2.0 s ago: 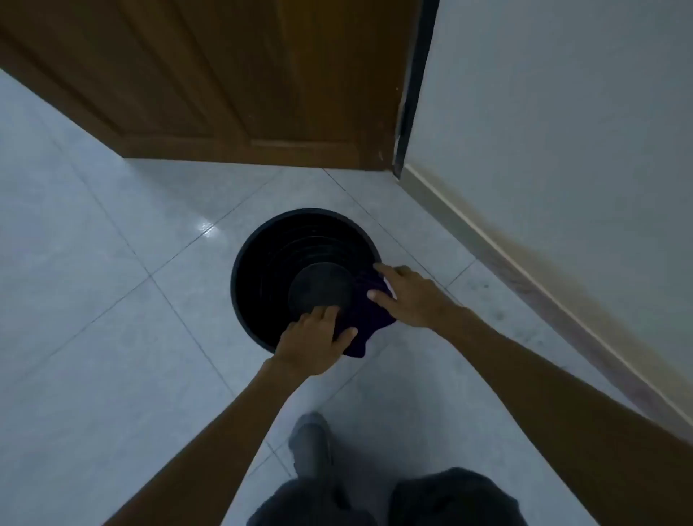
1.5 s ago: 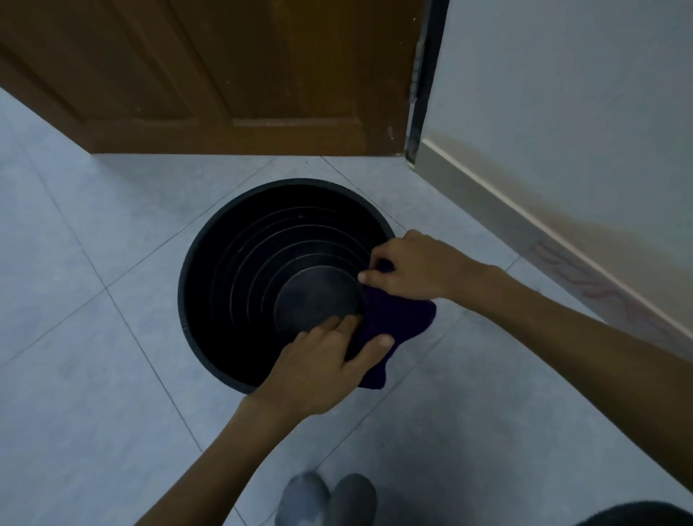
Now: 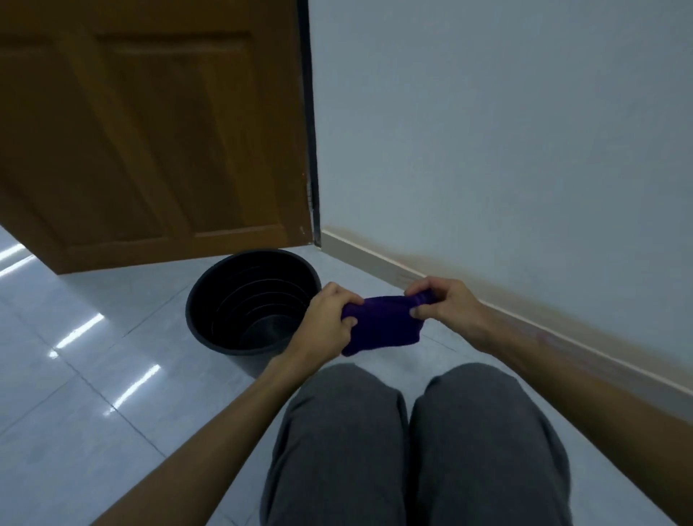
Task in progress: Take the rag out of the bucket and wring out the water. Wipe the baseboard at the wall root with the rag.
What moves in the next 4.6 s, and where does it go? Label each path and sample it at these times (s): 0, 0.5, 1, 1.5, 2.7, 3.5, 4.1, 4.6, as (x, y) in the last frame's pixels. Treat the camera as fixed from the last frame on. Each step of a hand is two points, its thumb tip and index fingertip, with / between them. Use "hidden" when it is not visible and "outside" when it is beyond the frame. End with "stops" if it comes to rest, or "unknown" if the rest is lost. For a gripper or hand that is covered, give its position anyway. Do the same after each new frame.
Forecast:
purple rag: (383, 322) (432, 383) (429, 374) (412, 366) (448, 280) (437, 267) (419, 259) (454, 278)
left hand: (351, 316)/(360, 300) (399, 373)/(405, 360) (407, 349)/(412, 341) (399, 356)/(392, 350) (404, 340)/(391, 317) (405, 343)/(390, 321) (402, 346)/(385, 323) (402, 355)/(383, 330)
right hand: (414, 317)/(408, 302) (450, 385)/(458, 374) (443, 370)/(446, 366) (415, 387)/(414, 362) (449, 292)/(425, 284) (434, 278)/(418, 272) (419, 270)/(408, 267) (453, 295)/(440, 291)

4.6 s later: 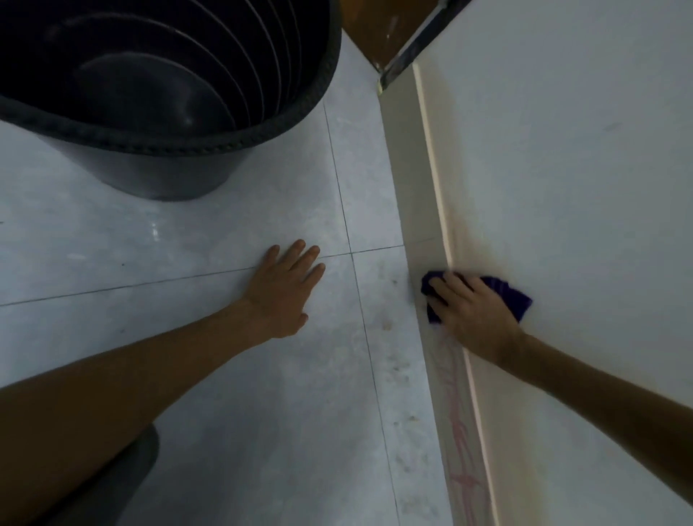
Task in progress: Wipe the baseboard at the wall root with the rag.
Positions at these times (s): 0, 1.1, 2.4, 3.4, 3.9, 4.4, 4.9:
purple rag: (476, 296) (469, 255) (473, 260) (488, 358) (506, 408) (513, 440) (507, 484)
left hand: (313, 312)/(324, 259) (316, 318)/(326, 267) (311, 312)/(321, 260) (298, 364)/(317, 307) (308, 389)/(308, 317) (303, 384)/(300, 327) (278, 481)/(293, 414)
right hand: (451, 314)/(441, 290) (444, 275)/(439, 267) (447, 268)/(440, 254) (466, 363)/(460, 356) (479, 407)/(474, 401) (478, 441)/(484, 419) (484, 482)/(477, 466)

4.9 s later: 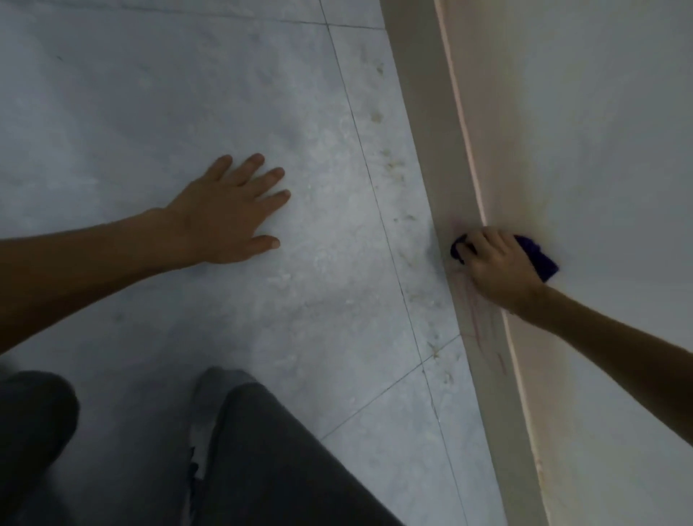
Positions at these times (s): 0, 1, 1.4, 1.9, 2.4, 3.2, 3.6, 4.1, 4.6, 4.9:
purple rag: (505, 255) (496, 292) (520, 268) (535, 380) (500, 284) (511, 367) (489, 271) (516, 389) (513, 387) (502, 355)
left hand: (277, 238)/(285, 182) (274, 242)/(265, 186) (299, 257)/(308, 206) (310, 286)/(338, 243) (311, 290)/(340, 249) (319, 297)/(335, 255) stops
right hand: (483, 260)/(476, 247) (475, 284)/(468, 273) (487, 259)/(485, 248) (517, 372)/(506, 357) (475, 272)/(473, 261) (491, 361)/(483, 350) (461, 259)/(457, 261) (500, 395)/(484, 373) (494, 387)/(483, 372) (478, 348)/(467, 340)

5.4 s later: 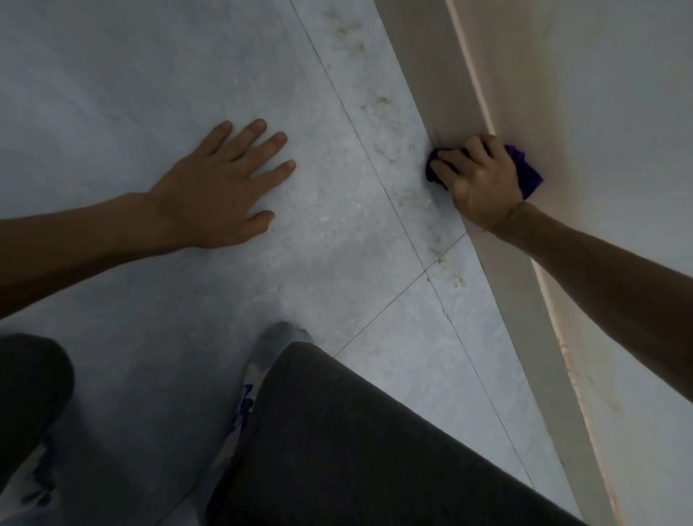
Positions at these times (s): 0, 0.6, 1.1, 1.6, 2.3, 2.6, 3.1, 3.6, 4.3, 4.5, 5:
purple rag: (484, 170) (465, 113) (432, 58) outside outside (430, 46) (463, 72) outside (477, 159) (504, 215) (477, 135)
left hand: (273, 212)/(283, 159) (274, 212)/(289, 155) (254, 176)/(252, 110) (217, 59)/outside (205, 84)/(179, 0) (228, 134)/(216, 62) (230, 158)/(221, 89) (195, 80)/(173, 11) (255, 215)/(258, 160) (277, 248)/(285, 197) (283, 231)/(290, 177)
right hand: (454, 155)/(447, 160) (432, 99)/(427, 98) (395, 42)/(396, 42) outside outside (407, 60)/(401, 52) (435, 89)/(427, 80) outside (459, 162)/(447, 153) (489, 223)/(477, 212) (447, 129)/(443, 132)

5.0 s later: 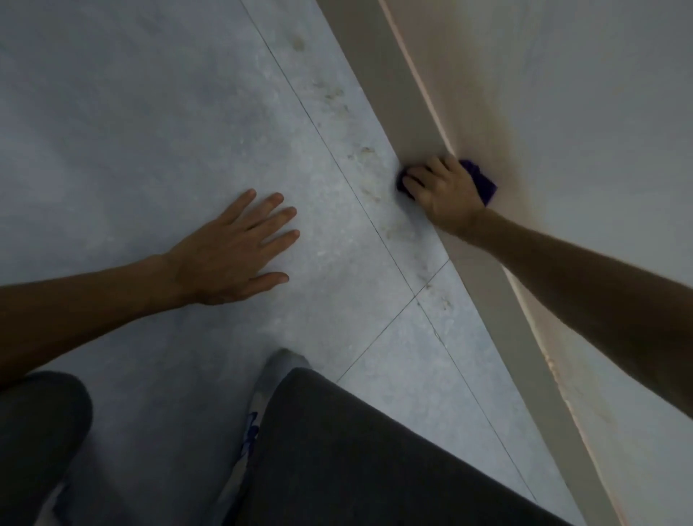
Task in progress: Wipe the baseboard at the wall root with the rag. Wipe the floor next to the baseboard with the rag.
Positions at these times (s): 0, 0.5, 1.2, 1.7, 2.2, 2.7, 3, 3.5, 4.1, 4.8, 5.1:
purple rag: (448, 183) (432, 168) (500, 287) (524, 310) (460, 369) (396, 367) (411, 364) (415, 370) (415, 373) (462, 397) (585, 397)
left hand: (287, 272)/(291, 225) (284, 262)/(286, 211) (314, 285)/(319, 236) (316, 299)/(319, 256) (361, 334)/(371, 293) (369, 356)/(400, 323) (387, 361)/(405, 335) (410, 344)/(411, 337) (412, 348)/(414, 343) (507, 369)/(501, 360) (563, 381)/(567, 372)
right hand: (423, 179)/(420, 181) (414, 176)/(405, 165) (491, 301)/(476, 290) (503, 320)/(488, 312) (447, 362)/(442, 337) (382, 374)/(411, 337) (391, 364)/(427, 348) (421, 377)/(429, 363) (419, 369)/(422, 360) (497, 393)/(516, 371) (558, 428)/(588, 404)

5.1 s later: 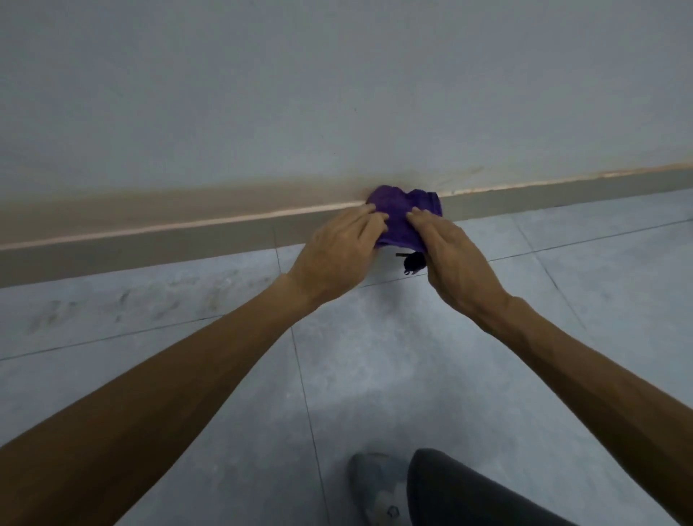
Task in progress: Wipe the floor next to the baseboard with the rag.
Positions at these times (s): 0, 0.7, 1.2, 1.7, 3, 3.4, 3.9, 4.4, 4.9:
purple rag: (405, 219) (391, 320) (391, 319) (340, 331) (184, 316) (148, 327) (53, 342) outside outside
left hand: (375, 238)/(374, 226) (348, 382)/(351, 354) (314, 379)/(309, 353) (256, 381)/(247, 358) (10, 436)/outside outside outside outside outside
right hand: (430, 251)/(419, 216) (374, 360)/(373, 327) (358, 302)/(375, 280) (308, 325)/(308, 300) (143, 310)/(161, 279) (112, 328)/(125, 298) (3, 351)/(10, 320) outside outside

